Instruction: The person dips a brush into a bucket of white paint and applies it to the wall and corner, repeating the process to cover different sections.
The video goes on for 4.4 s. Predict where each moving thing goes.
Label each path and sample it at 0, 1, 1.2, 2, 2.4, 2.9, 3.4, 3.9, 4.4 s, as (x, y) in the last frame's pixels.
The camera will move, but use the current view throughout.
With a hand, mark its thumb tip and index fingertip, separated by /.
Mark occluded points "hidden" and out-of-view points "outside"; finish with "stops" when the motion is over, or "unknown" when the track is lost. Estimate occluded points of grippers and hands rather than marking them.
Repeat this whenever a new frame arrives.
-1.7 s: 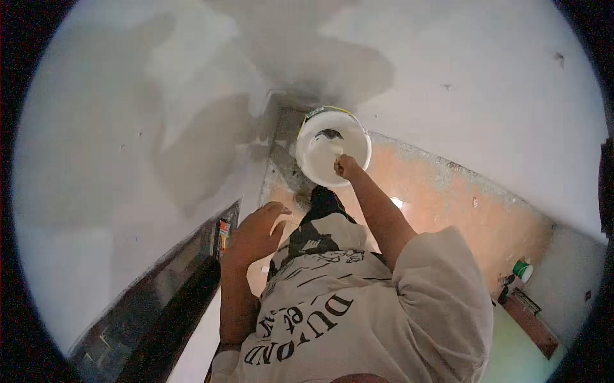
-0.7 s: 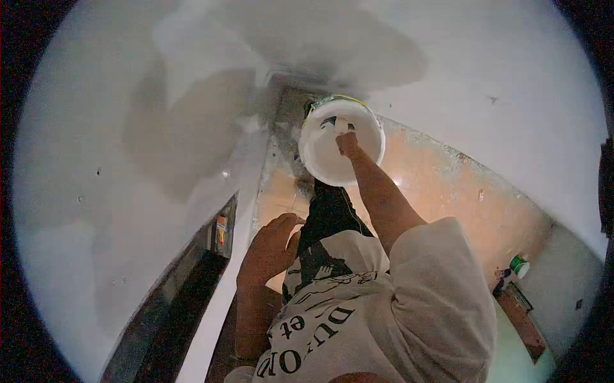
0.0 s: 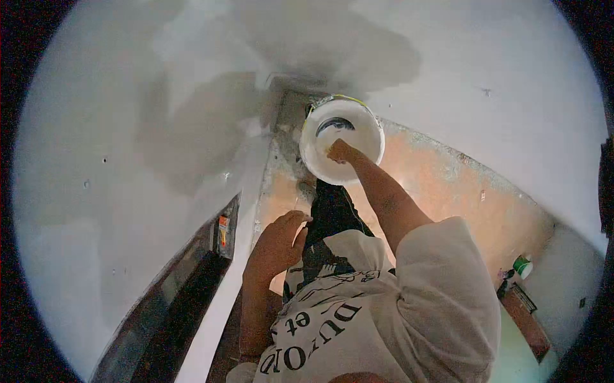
paintbrush with yellow and red handle: (328, 151) (268, 149) (224, 122) hidden hidden hidden hidden hidden hidden
left hand: (304, 231)/(307, 219) (284, 245)/(288, 222) (274, 265)/(272, 237) unknown
right hand: (334, 159)/(338, 159) (296, 178)/(279, 170) (254, 161)/(245, 145) unknown

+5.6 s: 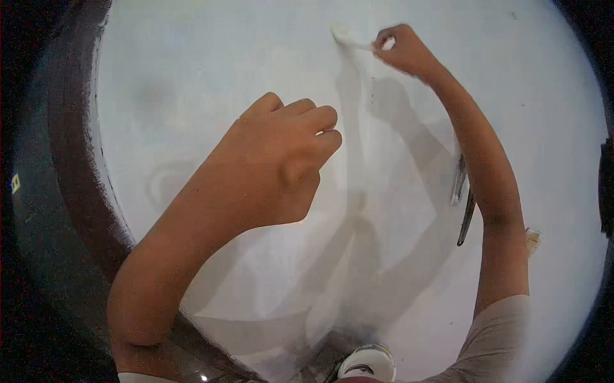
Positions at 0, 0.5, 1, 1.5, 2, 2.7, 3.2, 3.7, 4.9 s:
paintbrush with yellow and red handle: (360, 46) (371, 60) (361, 33) (373, 72) outside (366, 11) (316, 41) hidden (373, 20)
left hand: (293, 162)/(317, 153) (288, 184)/(305, 173) (283, 166)/(301, 158) (311, 154)/(326, 152) (316, 100)/(324, 98) (298, 105)/(308, 103) (247, 141)/(253, 140) (301, 99)/(304, 100) (296, 124)/(315, 117)
right hand: (373, 44)/(381, 46) (385, 54)/(387, 51) (374, 39)/(376, 44) (392, 73)/(393, 67) outside (374, 20)/(379, 17) (329, 39)/(330, 31) outside (379, 17)/(390, 16)

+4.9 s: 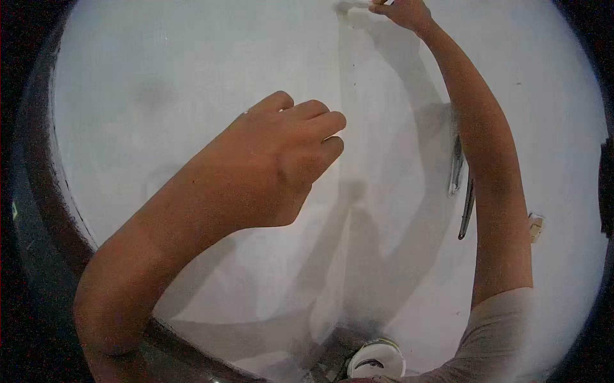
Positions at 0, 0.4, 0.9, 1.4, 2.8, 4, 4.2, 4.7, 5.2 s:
paintbrush with yellow and red handle: (365, 10) (355, 53) (363, 43) hidden (363, 18) (372, 339) (389, 367) (384, 372) (378, 375)
left hand: (287, 168)/(313, 154) (297, 173)/(318, 159) (300, 156)/(321, 142) (290, 143)/(310, 133) (311, 196)/(323, 182) (336, 369)/(344, 360) outside/(336, 379) (359, 382)/(362, 378) outside/(362, 381)
right hand: (372, 6)/(385, 5) (361, 63)/(367, 63) (373, 42)/(377, 36) outside (365, 19)/(371, 22) (377, 345)/(381, 347) (392, 372)/(394, 372) (384, 371)/(383, 372) (375, 381)/(377, 381)

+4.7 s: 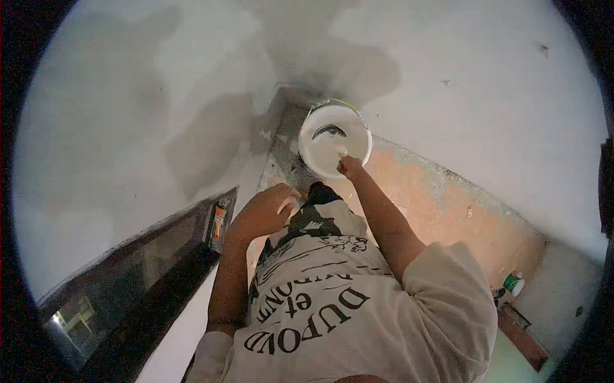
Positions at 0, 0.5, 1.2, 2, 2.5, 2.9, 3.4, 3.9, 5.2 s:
paintbrush with yellow and red handle: (342, 155) (338, 151) (338, 143) (324, 159) (330, 154) (332, 161) (279, 99) hidden hidden
left hand: (292, 206)/(297, 196) (298, 203)/(302, 194) (294, 199)/(296, 192) (301, 200)/(302, 191) (300, 201)/(302, 192) (301, 197)/(303, 186) (293, 223)/(297, 196) unknown
right hand: (341, 153)/(341, 155) (337, 159)/(338, 160) (332, 158)/(332, 157) (326, 160)/(328, 159) (334, 153)/(332, 156) (346, 167)/(337, 163) (306, 128)/(298, 114) unknown

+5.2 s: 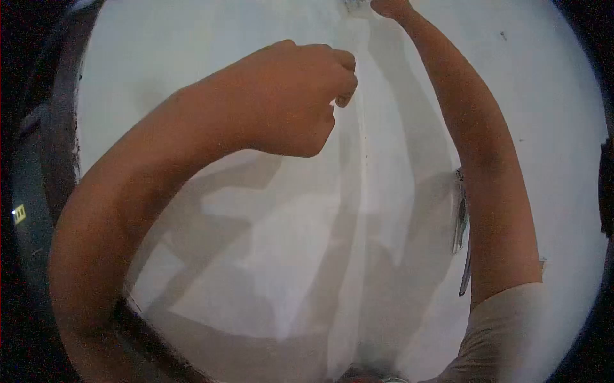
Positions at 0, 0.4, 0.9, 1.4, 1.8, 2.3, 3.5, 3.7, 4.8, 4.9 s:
paintbrush with yellow and red handle: (365, 5) (354, 19) (380, 10) (393, 21) (379, 23) outside outside outside outside outside
left hand: (314, 115)/(325, 106) (299, 115)/(312, 110) (289, 125)/(306, 118) (302, 148)/(316, 139) (303, 156)/(319, 149) (304, 155)/(321, 148) (301, 167)/(309, 158) (305, 167)/(315, 154) (323, 176)/(328, 169) (324, 174)/(330, 164)
right hand: (374, 0)/outside (370, 15)/(361, 7) (392, 6)/(402, 15) (401, 12)/(408, 6) (384, 7)/(392, 3) outside outside outside outside outside

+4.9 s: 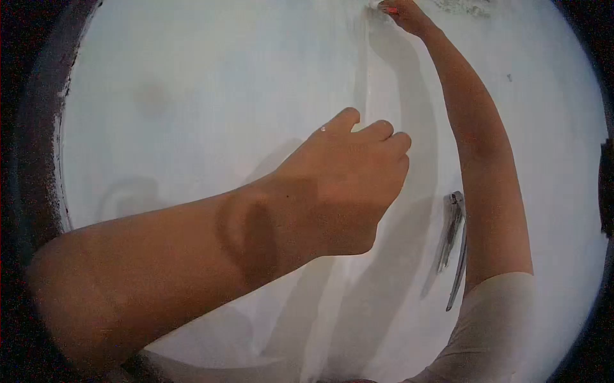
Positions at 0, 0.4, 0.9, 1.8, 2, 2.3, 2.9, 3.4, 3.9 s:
paintbrush with yellow and red handle: (380, 8) (384, 46) (381, 12) (389, 20) (381, 7) (375, 9) (381, 59) (379, 37) (389, 129)
left hand: (362, 188)/(367, 179) (351, 200)/(356, 187) (353, 210)/(356, 194) (360, 228)/(360, 207) (355, 223)/(358, 200) (359, 216)/(363, 199) (358, 227)/(364, 211) (357, 223)/(365, 214) (370, 284)/(390, 263)
right hand: (385, 17)/(384, 20) (385, 45)/(380, 43) (384, 11)/(387, 15) (385, 16)/(387, 18) (380, 3)/(379, 7) (381, 8)/(378, 9) (394, 55)/(384, 58) (396, 39)/(384, 39) (409, 141)/(402, 146)

